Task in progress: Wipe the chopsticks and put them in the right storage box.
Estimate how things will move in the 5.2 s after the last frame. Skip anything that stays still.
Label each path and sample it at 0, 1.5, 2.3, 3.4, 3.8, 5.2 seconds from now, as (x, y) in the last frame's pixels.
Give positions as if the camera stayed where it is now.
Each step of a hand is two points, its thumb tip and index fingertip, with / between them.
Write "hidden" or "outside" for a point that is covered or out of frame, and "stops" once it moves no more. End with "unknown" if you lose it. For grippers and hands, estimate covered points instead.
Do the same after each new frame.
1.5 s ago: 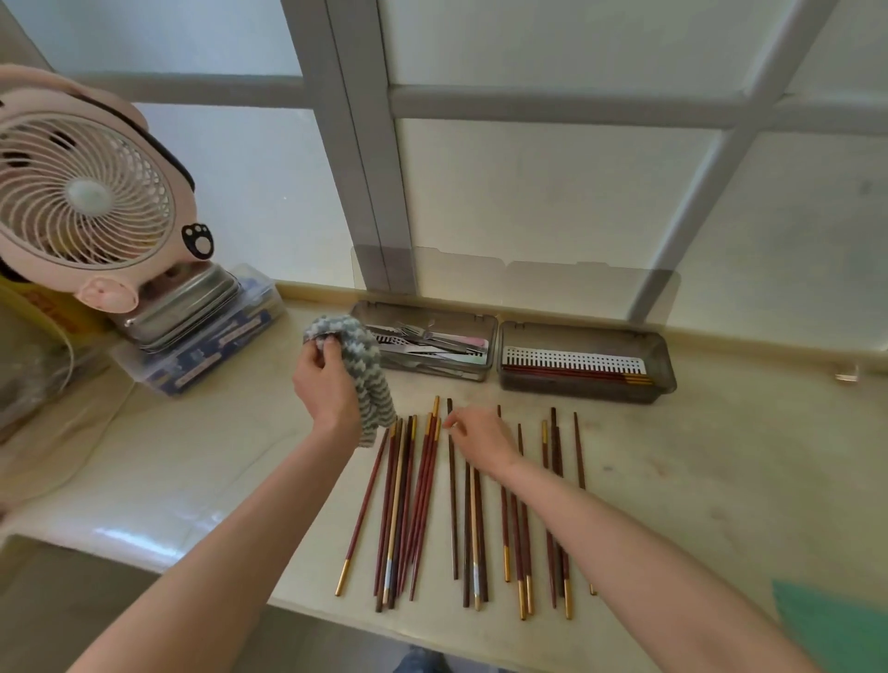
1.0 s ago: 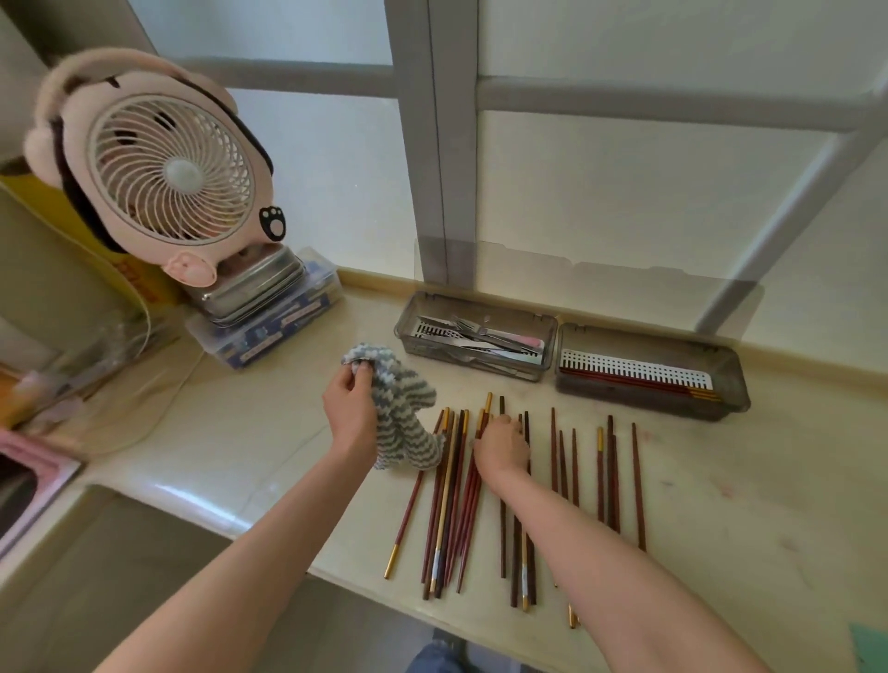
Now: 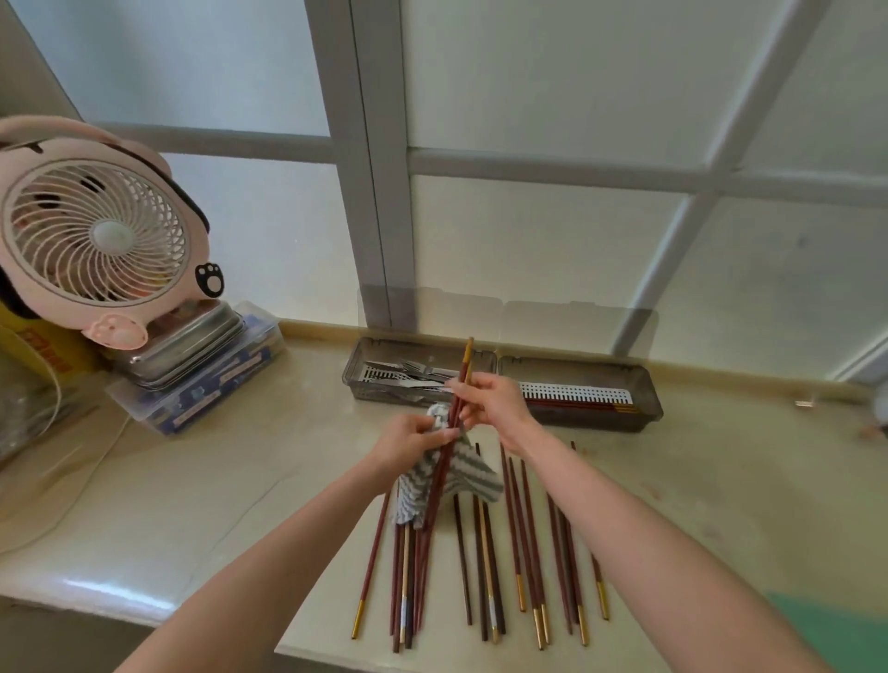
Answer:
grey and white striped cloth: (441, 472) (451, 466) (465, 407) (439, 396) (446, 373) (423, 400)
pair of red gold-tipped chopsticks: (448, 437) (493, 400) (417, 357) (427, 357) (420, 340) (577, 391)
left hand: (457, 431)/(453, 447) (471, 420)/(469, 437) (450, 375)/(455, 374) (439, 367)/(434, 372) (450, 360)/(449, 366) (398, 368)/(397, 370)
right hand: (453, 388)/(450, 391) (529, 360)/(531, 363) (476, 401)/(469, 392) (468, 412)/(465, 410) (469, 388)/(464, 383) (544, 401)/(541, 393)

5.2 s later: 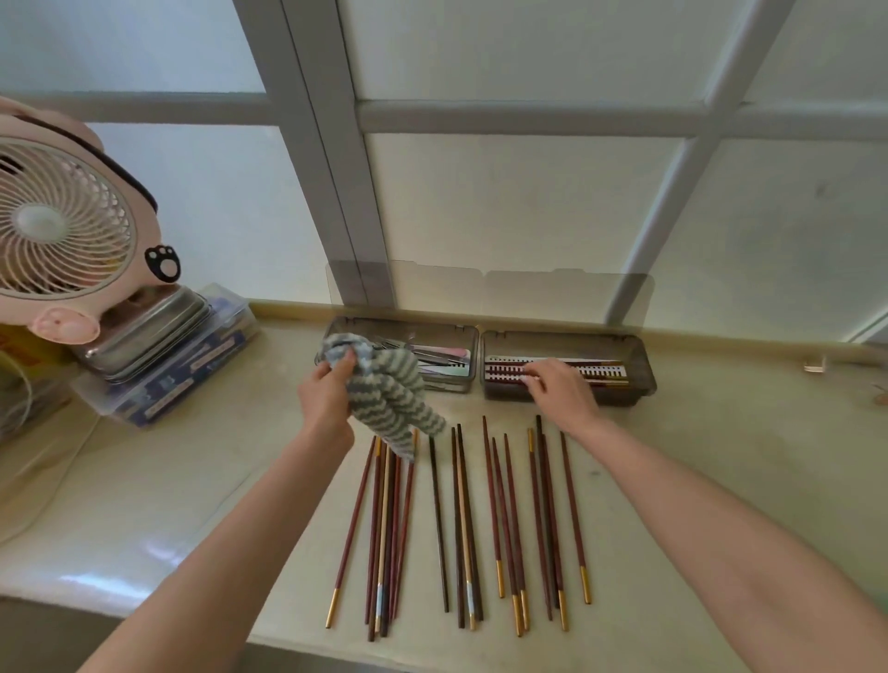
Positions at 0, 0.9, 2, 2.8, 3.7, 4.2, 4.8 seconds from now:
grey and white striped cloth: (386, 389) (288, 431) (438, 461) (401, 488) (421, 412) (405, 428) (449, 456)
pair of red gold-tipped chopsticks: (401, 525) (394, 531) (407, 493) (440, 404) (359, 329) (385, 333) (460, 365)
left hand: (355, 356)/(358, 357) (252, 393)/(264, 394) (439, 403)/(449, 404) (432, 423)/(412, 447) (404, 362)/(413, 373) (418, 378)/(421, 387) (459, 405)/(461, 412)
right hand: (524, 380)/(522, 370) (391, 481)/(406, 481) (433, 378)/(426, 378) (515, 333)/(510, 333) (424, 394)/(421, 386) (417, 412)/(417, 409) (456, 365)/(438, 365)

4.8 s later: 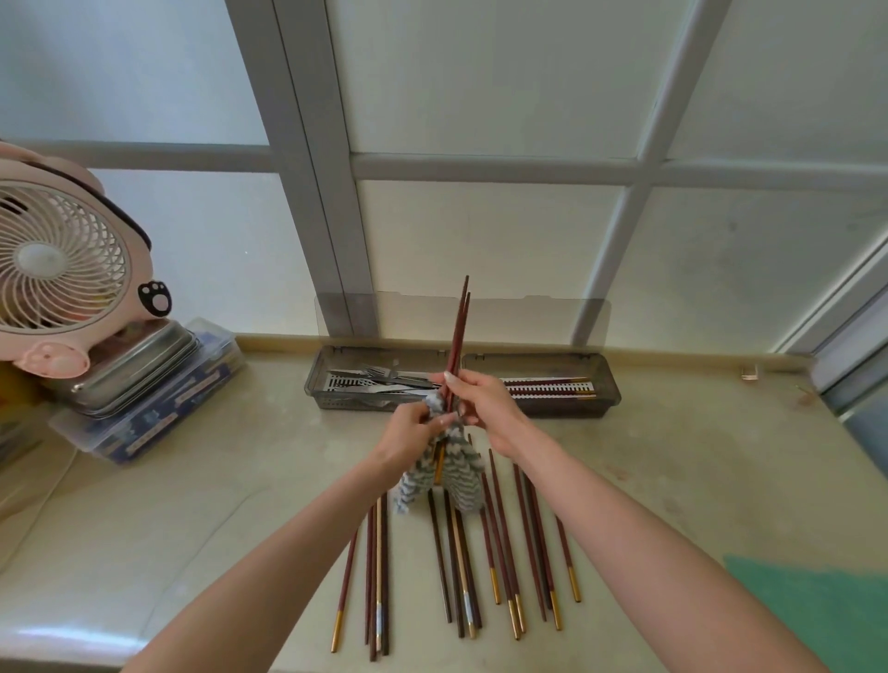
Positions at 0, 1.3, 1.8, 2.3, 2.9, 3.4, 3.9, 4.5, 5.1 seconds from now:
grey and white striped cloth: (444, 465) (415, 421) (414, 414) (427, 432) (433, 433) (448, 432) (467, 438) (454, 432) (445, 427)
pair of red gold-tipped chopsticks: (452, 377) (533, 388) (532, 390) (532, 390) (532, 390) (532, 390) (532, 390) hidden hidden
pair of red gold-tipped chopsticks: (533, 527) (533, 527) (533, 527) (528, 527) (571, 498) (565, 506) (562, 514) (500, 433) (457, 430)
left hand: (452, 416)/(452, 423) (393, 375)/(405, 391) (384, 365)/(400, 378) (395, 373)/(410, 391) (402, 376)/(414, 395) (420, 376)/(431, 399) (441, 385)/(458, 397) (423, 405)/(446, 397) (442, 414)/(449, 400)
right hand: (447, 380)/(430, 381) (538, 395)/(542, 393) (511, 442)/(517, 451) (514, 487)/(519, 493) (535, 463)/(537, 459) (580, 515)/(562, 507) (551, 515)/(568, 512) (496, 448)/(489, 445) (453, 437)/(445, 449)

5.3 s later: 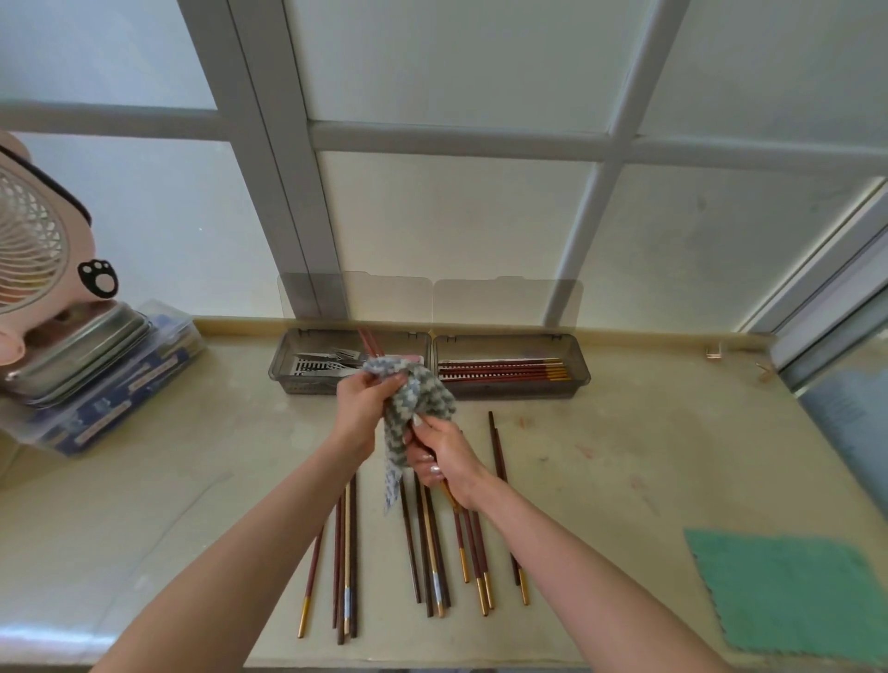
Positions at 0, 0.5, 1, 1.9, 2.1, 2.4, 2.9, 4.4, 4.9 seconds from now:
grey and white striped cloth: (409, 402) (409, 382) (373, 371) (394, 390) (400, 419) (412, 392) (454, 424) (410, 419) (415, 425)
pair of red gold-tipped chopsticks: (415, 419) (410, 397) (379, 376) (363, 339) (367, 334) (378, 310) (511, 305) (506, 368) (506, 368)
pair of red gold-tipped chopsticks: (511, 516) (511, 516) (511, 516) (511, 516) (511, 516) (511, 516) (511, 516) (514, 506) (480, 525)
left hand: (403, 380)/(402, 375) (400, 370)/(407, 372) (375, 342)/(371, 350) (378, 347)/(385, 353) (384, 347)/(394, 352) (406, 367)/(408, 364) (452, 386)/(449, 393) (396, 383)/(401, 380) (396, 392)/(406, 391)
right hand: (411, 421)/(407, 442) (418, 403)/(410, 425) (410, 415)/(401, 434) (401, 401)/(381, 395) (407, 394)/(394, 391) (436, 374)/(438, 396) (495, 315)/(483, 319) (489, 464)/(502, 472) (457, 482)/(471, 488)

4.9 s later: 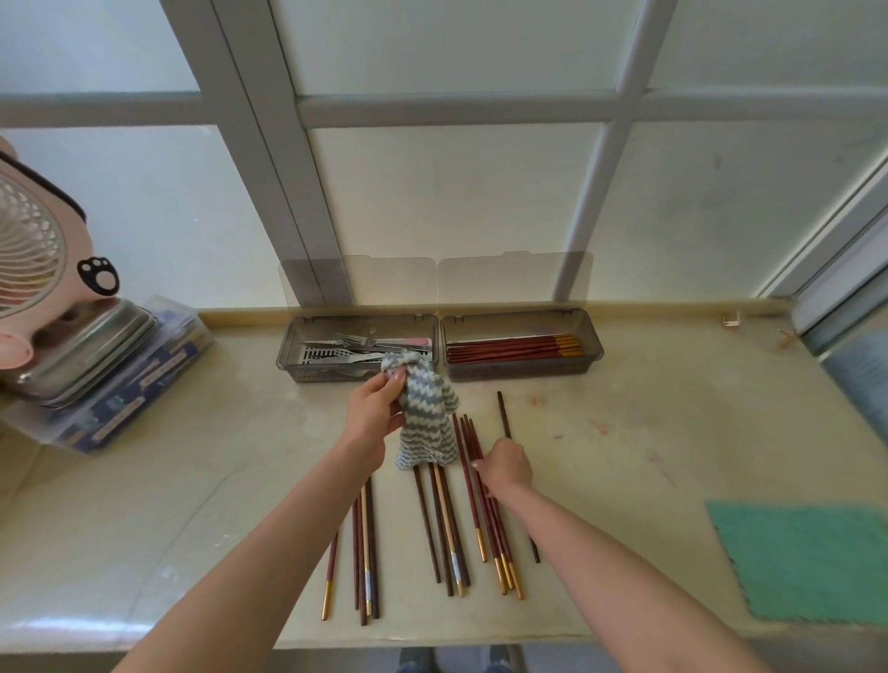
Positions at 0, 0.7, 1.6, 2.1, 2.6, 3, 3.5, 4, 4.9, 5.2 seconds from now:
grey and white striped cloth: (425, 408) (424, 421) (423, 431) (416, 422) (387, 375) (362, 376) (372, 402) (306, 349) (410, 389) (408, 415)
pair of red gold-tipped chopsticks: (495, 506) (503, 507) (463, 466) (449, 467) (417, 403) (398, 386) (377, 381) (367, 384) (394, 318) (413, 315)
left hand: (404, 376)/(414, 374) (408, 389)/(417, 389) (405, 395)/(420, 395) (415, 375)/(424, 380) (379, 340)/(378, 343) (358, 326)/(356, 334) (377, 362)/(371, 364) (294, 299)/(286, 309) (411, 366)/(414, 367) (410, 371)/(412, 370)
right hand: (471, 463)/(485, 468) (486, 459)/(493, 457) (443, 416)/(435, 417) (422, 405)/(418, 421) (425, 414)/(409, 423) (418, 398)/(401, 418) (410, 411)/(401, 427) (405, 414)/(401, 435) (412, 403)/(401, 411) (438, 349)/(436, 356)

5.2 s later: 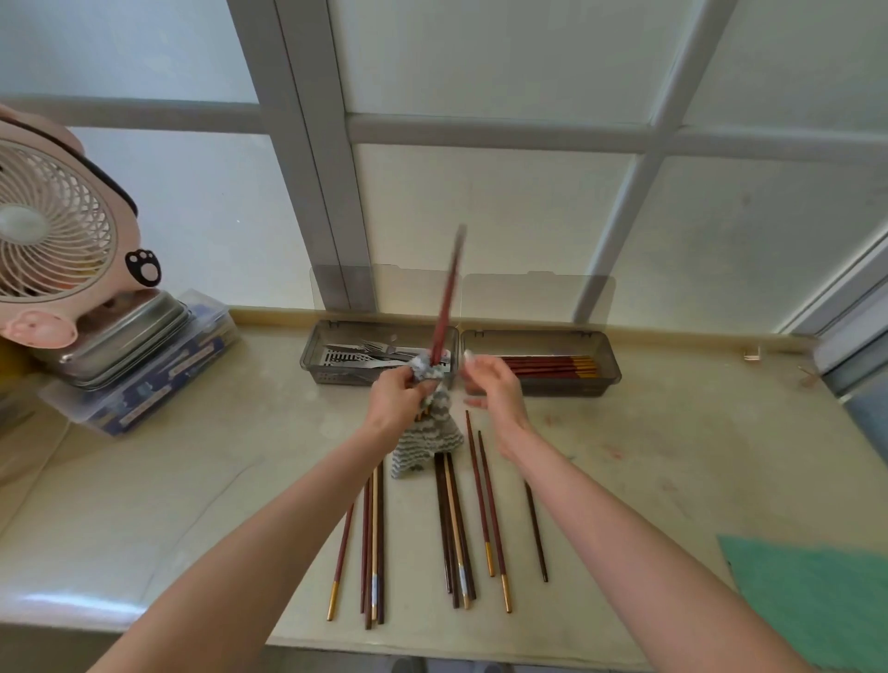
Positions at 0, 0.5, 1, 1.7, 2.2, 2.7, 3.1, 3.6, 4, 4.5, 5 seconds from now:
grey and white striped cloth: (427, 423) (446, 424) (421, 401) (397, 404) (415, 426) (422, 424) (414, 399) (370, 376) (427, 404) (441, 375) (446, 458)
pair of red gold-tipped chopsticks: (443, 326) (540, 318) (538, 361) (536, 364) (536, 364) hidden hidden hidden hidden hidden hidden
pair of red gold-tipped chopsticks: (486, 509) (486, 509) (486, 509) (482, 507) (469, 448) (468, 456) (451, 426) (413, 386) (397, 356) (431, 319) (470, 346)
left hand: (433, 380)/(434, 379) (467, 392)/(454, 399) (416, 368)/(425, 368) (388, 369)/(395, 368) (379, 380)/(408, 382) (420, 373)/(429, 382) (403, 350)/(405, 352) (371, 318)/(361, 329) (418, 373)/(431, 385) (428, 364)/(442, 369) (459, 387)/(474, 374)
right hand: (462, 360)/(458, 367) (526, 319)/(514, 324) (531, 374)/(532, 352) (476, 476)/(477, 476) (466, 417)/(463, 414) (442, 419)/(449, 419) (426, 412)/(430, 428) (443, 417)/(434, 439) (422, 407)/(421, 428) (426, 408)/(418, 415) (459, 352)/(439, 370)

